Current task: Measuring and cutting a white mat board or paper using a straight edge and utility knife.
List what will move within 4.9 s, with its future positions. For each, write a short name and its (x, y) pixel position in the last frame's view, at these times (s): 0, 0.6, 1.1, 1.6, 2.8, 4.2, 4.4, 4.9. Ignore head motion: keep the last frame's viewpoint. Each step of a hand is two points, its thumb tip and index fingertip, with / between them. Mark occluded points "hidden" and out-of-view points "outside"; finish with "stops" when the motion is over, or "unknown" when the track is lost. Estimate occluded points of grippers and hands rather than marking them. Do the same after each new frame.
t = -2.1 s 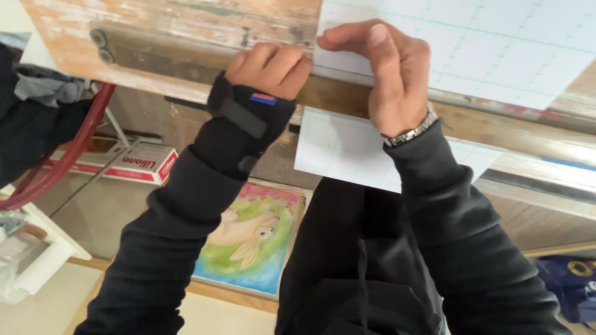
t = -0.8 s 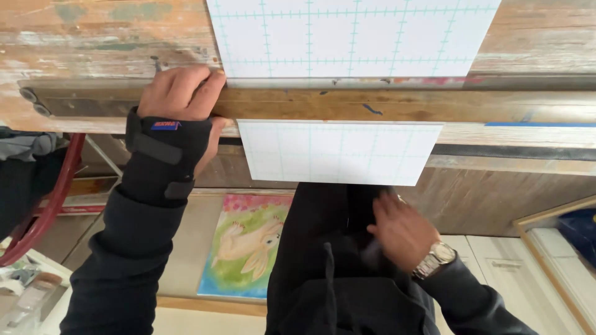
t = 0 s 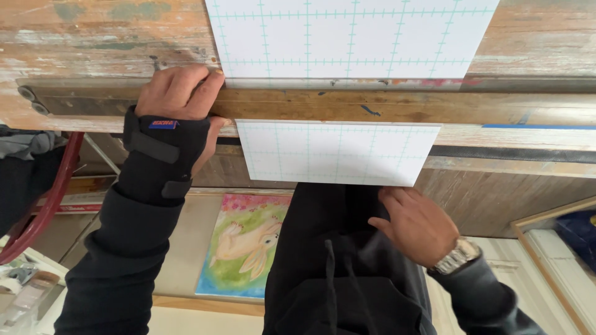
left hand: (221, 123)/(220, 77) (217, 122)/(218, 75) (215, 125)/(215, 79) (207, 101)/(211, 83) (207, 107)/(214, 85) (347, 119)/(259, 103) (345, 124)/(239, 123) (357, 132)/(250, 121)
right hand: (373, 219)/(383, 193) (540, 47)/(457, 60) (506, 54)/(441, 70) (283, 46)/(251, 65) (440, 104)/(412, 122) outside outside outside

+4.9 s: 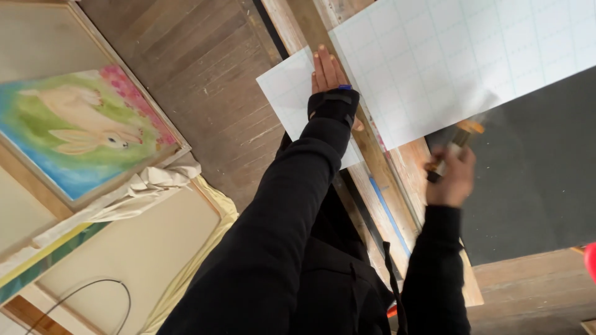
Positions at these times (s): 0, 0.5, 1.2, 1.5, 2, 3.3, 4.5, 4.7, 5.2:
orange and black utility knife: (454, 147) (358, 68) (360, 65) (360, 67) (377, 78) (354, 57) (381, 114) (387, 132) (400, 171)
left hand: (360, 129)/(328, 53) (365, 136)/(332, 63) (370, 135)/(340, 60) (373, 131)/(338, 60) (374, 131)/(337, 57) (373, 107)/(339, 55) (372, 128)/(336, 54) stops
right hand: (450, 153)/(457, 141) (367, 87)/(363, 56) (367, 87)/(363, 56) (368, 87)/(369, 57) (375, 91)/(384, 79) (362, 78)/(357, 45) (387, 138)/(385, 107) (392, 155)/(390, 125) (403, 195)/(400, 164)

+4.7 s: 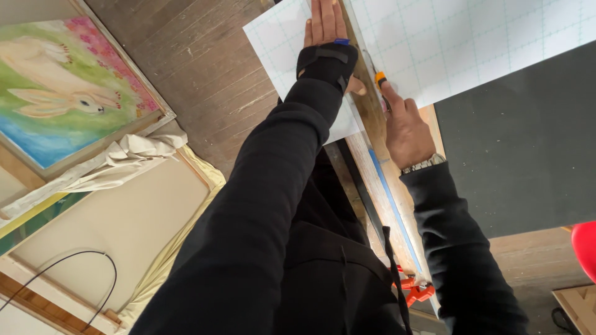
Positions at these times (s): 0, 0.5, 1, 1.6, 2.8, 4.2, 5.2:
orange and black utility knife: (384, 91) (398, 133) (402, 151) (418, 182) (348, 3) (396, 145) (365, 18)
right hand: (387, 116)/(388, 83) (396, 157)/(397, 126) (397, 170)/(402, 145) (412, 196)/(416, 173) (356, 32)/outside (396, 166)/(401, 139) (369, 47)/(373, 5)

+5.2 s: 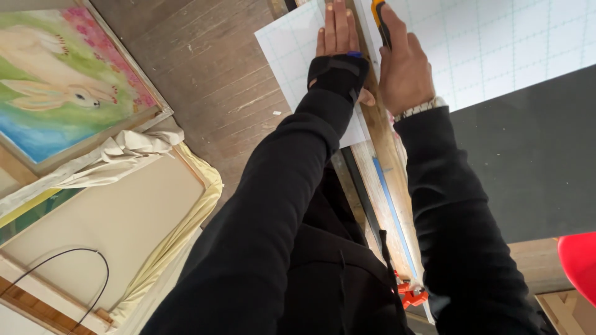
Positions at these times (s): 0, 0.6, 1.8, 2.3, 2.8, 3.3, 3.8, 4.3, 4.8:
small white gridded board piece: hidden hidden (280, 71) (280, 71) (280, 71) (304, 83) (306, 90) (303, 89) (293, 159)
orange and black utility knife: (383, 24) (365, 20) (482, 162) (459, 149) stops
left hand: (373, 101)/(342, 8) (369, 103)/(338, 8) (362, 95)/(335, 2) (361, 88)/outside (346, 90)/outside outside outside outside outside
right hand: (385, 53)/(390, 9) (371, 45)/(373, 4) (462, 174)/(491, 167) (379, 178)/(380, 171) (304, 157)/(299, 149) (313, 147)/(304, 138) (306, 139)/(301, 137) (303, 138)/(299, 135) (270, 194)/(270, 197)

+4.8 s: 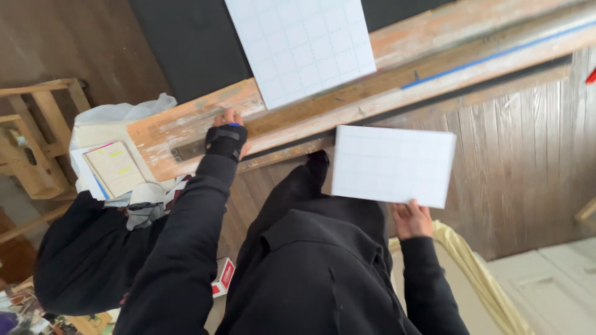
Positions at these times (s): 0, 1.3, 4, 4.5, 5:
large white gridded board: (303, 45) (303, 45) (303, 29) (324, 31) (324, 39)
left hand: (245, 146)/(236, 117) (240, 71)/(203, 26) unknown

